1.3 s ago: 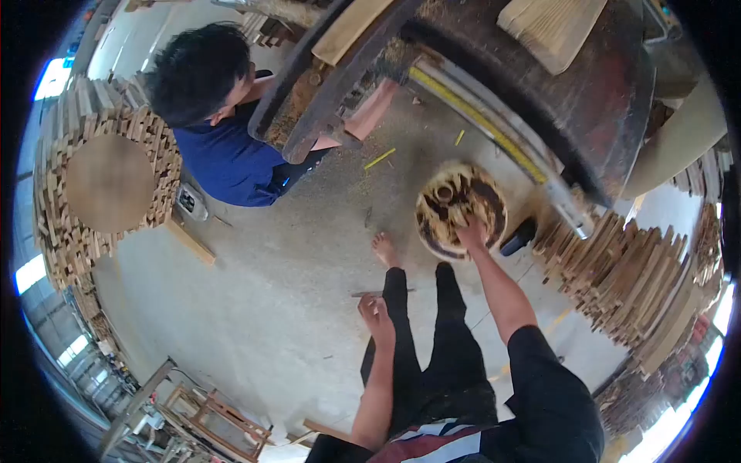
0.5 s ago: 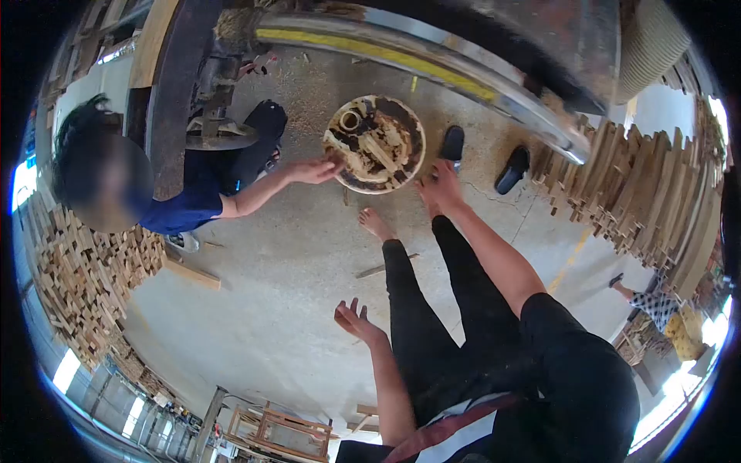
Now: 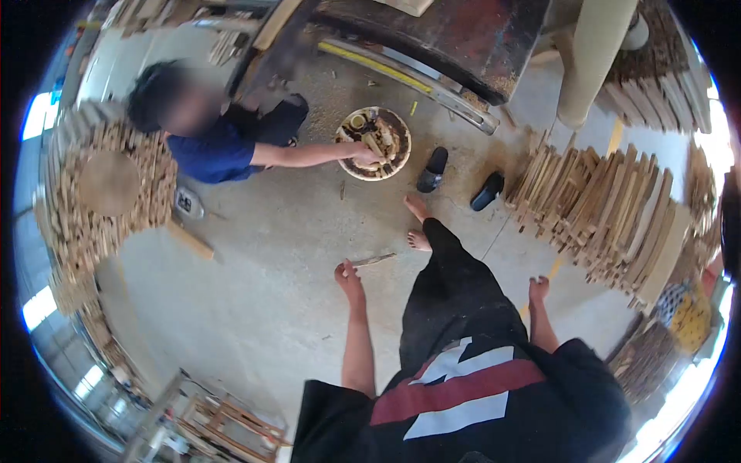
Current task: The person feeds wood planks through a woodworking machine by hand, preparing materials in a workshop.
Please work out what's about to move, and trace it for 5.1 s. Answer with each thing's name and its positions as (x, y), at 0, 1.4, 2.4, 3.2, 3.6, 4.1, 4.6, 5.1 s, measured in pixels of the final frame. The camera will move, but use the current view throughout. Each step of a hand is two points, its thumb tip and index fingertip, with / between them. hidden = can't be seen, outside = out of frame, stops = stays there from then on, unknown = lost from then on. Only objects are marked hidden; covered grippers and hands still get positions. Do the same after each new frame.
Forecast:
stained white plastic barrel: (373, 144) (373, 144) (373, 144) (383, 154) (380, 158) (370, 167) stops
left hand: (344, 262)/(341, 263) (418, 363)/(429, 361) (272, 357)/(279, 354) (261, 344)/(273, 339) (278, 347)/(292, 344) (275, 360)/(289, 355) (266, 359)/(279, 354) (233, 299)/(242, 300)
right hand: (530, 279)/(539, 275) (492, 212)/(500, 196) (419, 266)/(428, 264) (409, 257)/(417, 236) (391, 267)/(397, 240) (434, 268)/(431, 258) (425, 268)/(425, 263) (434, 317)/(443, 306)

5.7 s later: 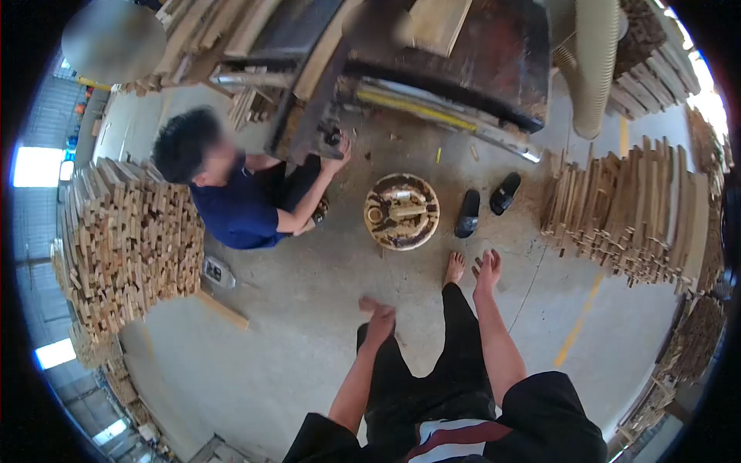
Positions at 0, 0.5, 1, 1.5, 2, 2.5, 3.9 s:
left hand: (394, 313)/(393, 311) (443, 286)/(442, 283) (438, 280)/(435, 276) (430, 276)/(429, 272) (439, 270)/(437, 263) stops
right hand: (487, 252)/(492, 250) (472, 196)/(476, 193) (482, 195)/(477, 193) (465, 196)/(457, 195) (471, 197)/(462, 195) (464, 195)/(455, 194) (460, 198)/(450, 196)

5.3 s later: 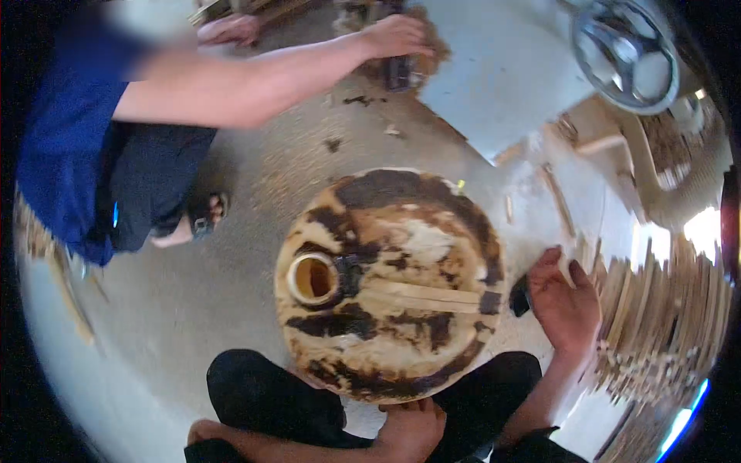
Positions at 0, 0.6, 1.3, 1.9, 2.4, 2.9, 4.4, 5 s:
left hand: (421, 415)/(418, 389) (429, 420)/(428, 395) (427, 423)/(427, 400) (429, 425)/(429, 403) (429, 424)/(429, 404) (429, 426)/(429, 406) (428, 424)/(429, 408) (427, 422)/(435, 401)
right hand: (573, 261)/(561, 248) (584, 270)/(575, 259) (585, 273)/(576, 261) (584, 273)/(576, 261) (584, 274)/(580, 261) (585, 274)/(582, 262) (587, 278)/(585, 267) (587, 278)/(586, 268)

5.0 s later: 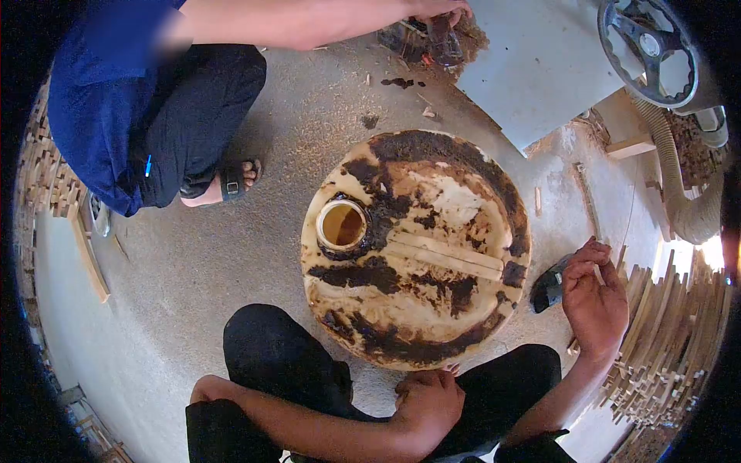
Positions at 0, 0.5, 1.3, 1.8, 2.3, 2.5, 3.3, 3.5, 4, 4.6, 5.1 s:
stained white plastic barrel: (416, 250) (416, 250) (416, 250) (416, 250) (416, 250) (416, 250) (416, 250) (416, 250) (416, 250) (416, 248) (466, 209)
left hand: (434, 397)/(445, 376) (437, 397)/(442, 378) (438, 398)/(435, 383) (439, 397)/(434, 383) (437, 401)/(438, 385) (437, 402)/(443, 380) (439, 403)/(433, 388) (440, 402)/(433, 387) (496, 434)/(493, 419) (471, 277)/(463, 257) (582, 273)/(560, 239)
right hand: (606, 254)/(605, 242) (606, 257)/(609, 246) (606, 256)/(608, 245) (607, 256)/(606, 243) (607, 256)/(608, 245) (606, 258)/(606, 242) (606, 258)/(607, 245) (610, 259)/(608, 246) (608, 258)/(613, 252) (617, 258)/(618, 251) (572, 214)/(549, 219)

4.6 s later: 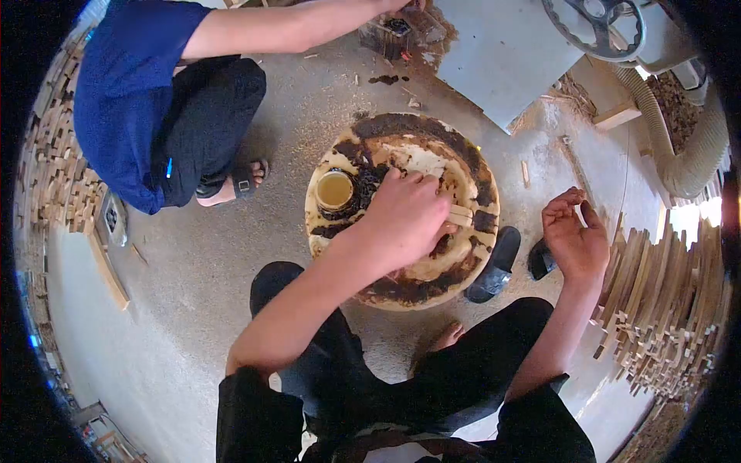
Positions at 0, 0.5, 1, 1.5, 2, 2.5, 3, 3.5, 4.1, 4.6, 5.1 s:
stained white plastic barrel: (403, 212) (445, 178) (502, 166) (514, 167) (508, 155) (497, 156) (501, 151) (503, 151) (508, 149) (516, 140) (521, 137)
left hand: (441, 220)/(433, 205) (516, 191)/(495, 169) (511, 171)/(501, 140) (481, 170)/(466, 146) (448, 169)/(438, 137) (427, 186)/(418, 153) (423, 194)/(413, 157) (423, 195)/(411, 157) (424, 196)/(409, 159) (423, 201)/(405, 161) (418, 201)/(399, 161)
right hand: (584, 201)/(581, 192) (548, 175)/(530, 184) (606, 195)/(582, 189) (636, 202)/(618, 190) (654, 191)/(637, 183) (668, 192)/(650, 181) (679, 196)/(658, 179) (692, 202)/(668, 183) (700, 208)/(680, 181) (710, 215)/(690, 181) (722, 225)/(701, 184)

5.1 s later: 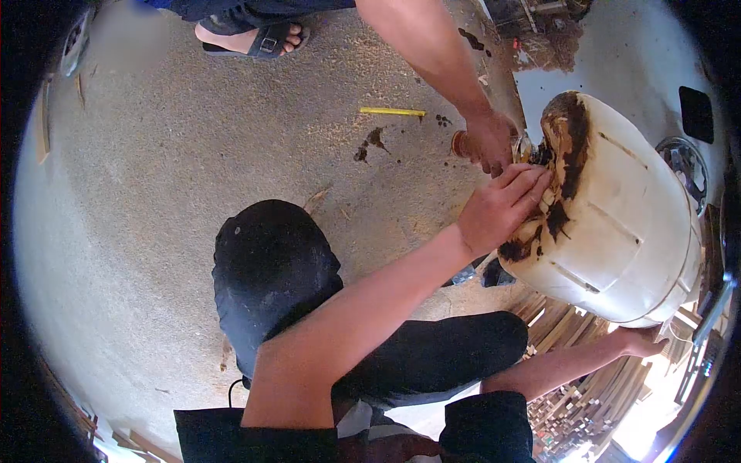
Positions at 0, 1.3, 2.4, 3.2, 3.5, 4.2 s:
stained white plastic barrel: (606, 213) (611, 216) (590, 215) (535, 200) (527, 225) (538, 234)
left hand: (529, 208)/(550, 172) (528, 210)/(543, 168) (589, 229)/(607, 210) (568, 220)/(570, 210) (552, 249)/(560, 235) (566, 277)/(577, 262)
right hand: (664, 345)/(661, 314) (672, 351)/(671, 318) (621, 334)/(618, 321) (548, 243)/(532, 240) (577, 238)/(572, 231) (625, 267)/(628, 253)

